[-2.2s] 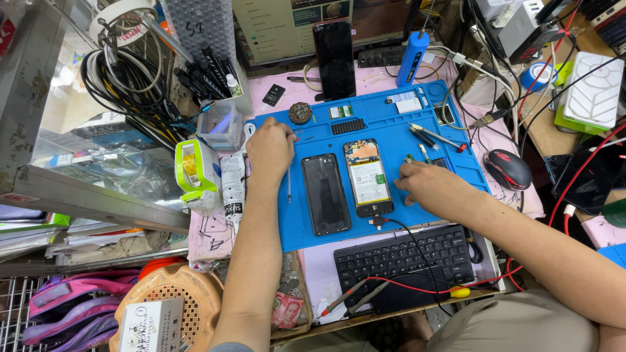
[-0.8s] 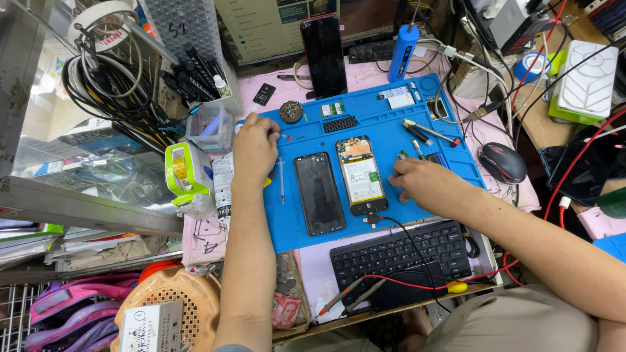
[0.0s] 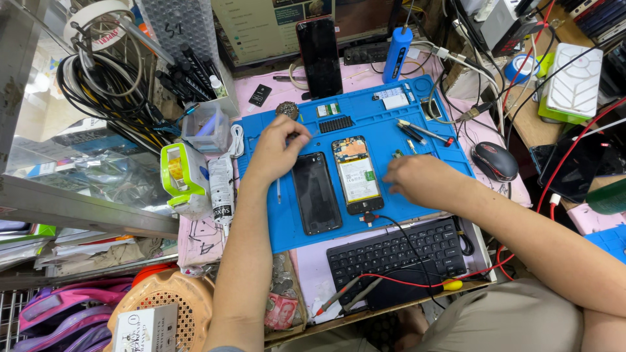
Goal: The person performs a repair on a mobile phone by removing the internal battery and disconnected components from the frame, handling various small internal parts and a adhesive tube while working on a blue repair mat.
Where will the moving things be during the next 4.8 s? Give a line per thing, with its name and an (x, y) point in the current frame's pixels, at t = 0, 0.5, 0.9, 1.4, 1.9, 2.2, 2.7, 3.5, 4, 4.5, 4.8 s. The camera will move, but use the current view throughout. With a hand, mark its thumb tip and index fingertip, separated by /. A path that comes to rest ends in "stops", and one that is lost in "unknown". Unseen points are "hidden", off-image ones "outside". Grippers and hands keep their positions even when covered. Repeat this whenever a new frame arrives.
left hand: (305, 140)/(305, 137) (325, 170)/(327, 171) (306, 135)/(310, 130) (295, 122)/(291, 110) (308, 136)/(304, 126) (315, 144)/(309, 134) (298, 128)/(291, 124) (268, 141)/(266, 138) (270, 137)/(263, 137) (280, 131)/(276, 124) (290, 134)/(287, 128)
right hand: (395, 192)/(390, 185) (355, 171)/(339, 163) (353, 156)/(351, 155) (387, 100)/(388, 96) (383, 101)/(378, 95) (335, 149)/(324, 138) (369, 107)/(367, 100) (396, 119)/(394, 111) (390, 149)/(389, 139) (389, 150)/(390, 143) (383, 155)/(387, 149)

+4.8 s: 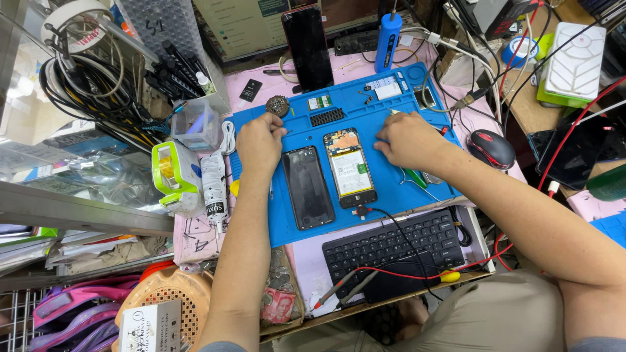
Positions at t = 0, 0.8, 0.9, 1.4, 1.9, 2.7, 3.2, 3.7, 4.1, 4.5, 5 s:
left hand: (283, 130)/(280, 124) (283, 129)/(284, 124) (284, 131)/(287, 127) (283, 134)/(284, 132) (276, 133)/(280, 130) (291, 93)/(291, 90) (297, 95)/(303, 97) (292, 101)/(290, 94) (293, 109)/(293, 102) (258, 76)/(245, 79) (194, 169)/(184, 139)

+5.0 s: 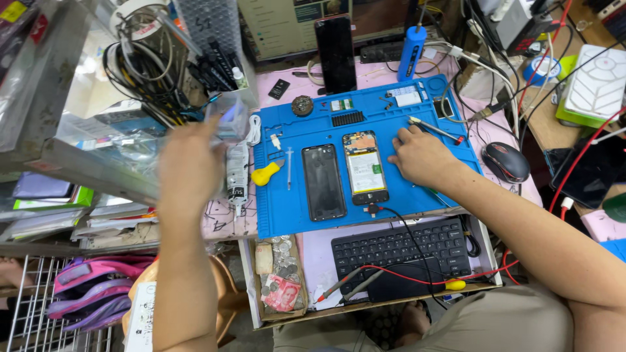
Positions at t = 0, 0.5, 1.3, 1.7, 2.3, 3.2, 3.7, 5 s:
small SIM card tray: hidden hidden hidden (310, 147) hidden hidden hidden (316, 125)
left hand: (221, 151)/(216, 123) (276, 149)/(269, 134) (280, 146)/(280, 140) (310, 149)/(314, 144) (310, 127)/(307, 114) (319, 138)/(318, 129) (321, 146)/(321, 135) (267, 121)/(268, 111)

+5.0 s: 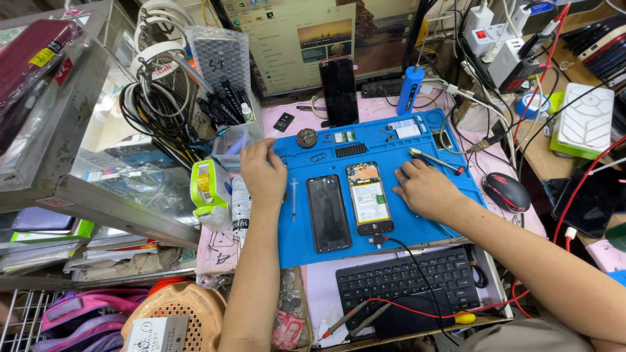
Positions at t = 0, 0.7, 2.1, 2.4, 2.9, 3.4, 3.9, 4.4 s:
left hand: (273, 152)/(274, 142) (286, 161)/(289, 157) (346, 182)/(348, 170) (329, 168)/(332, 155) (310, 167)/(317, 162) (315, 167)/(321, 163) stops
right hand: (395, 191)/(399, 173) (394, 191)/(396, 170) (402, 190)/(372, 173) (402, 190)/(371, 172) (396, 191)/(378, 168) stops

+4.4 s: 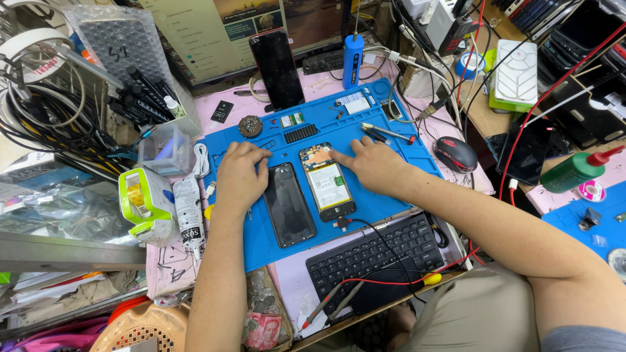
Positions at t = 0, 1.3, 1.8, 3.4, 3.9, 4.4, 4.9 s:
opened phone with exposed battery: (328, 182) (323, 182) (324, 181) (346, 166) (345, 167) (346, 165) (340, 173)
black charging cable: (388, 247) (388, 247) (388, 247) (370, 251) (369, 256) (371, 256) (400, 239)
left hand: (264, 162)/(270, 156) (261, 160)/(268, 156) (262, 160)/(268, 156) (262, 158)/(269, 154) (284, 174)/(294, 165) outside (324, 300)/(339, 271)
right hand: (360, 168)/(332, 151) (313, 190)/(326, 147) (307, 191)/(317, 147) (361, 150)/(328, 159) (358, 151)/(326, 160) (359, 149)/(329, 164) (333, 178)/(329, 142)

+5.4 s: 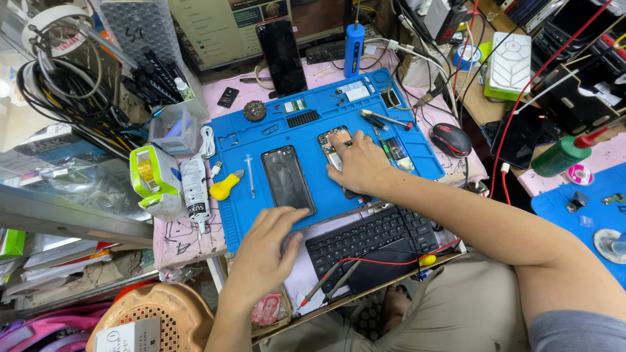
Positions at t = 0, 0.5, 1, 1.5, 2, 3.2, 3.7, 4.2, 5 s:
left hand: (300, 237)/(304, 212) (262, 189)/(256, 175) (272, 194)/(257, 173) (337, 194)/(344, 172) (341, 192)/(351, 175) stops
right hand: (328, 169)/(333, 136) (398, 160)/(408, 151) (383, 151)/(390, 150) (383, 154)/(389, 149) (380, 208)/(363, 202) (386, 206)/(364, 202) (380, 203)/(364, 202) (381, 203)/(364, 201) (391, 199)/(362, 190)

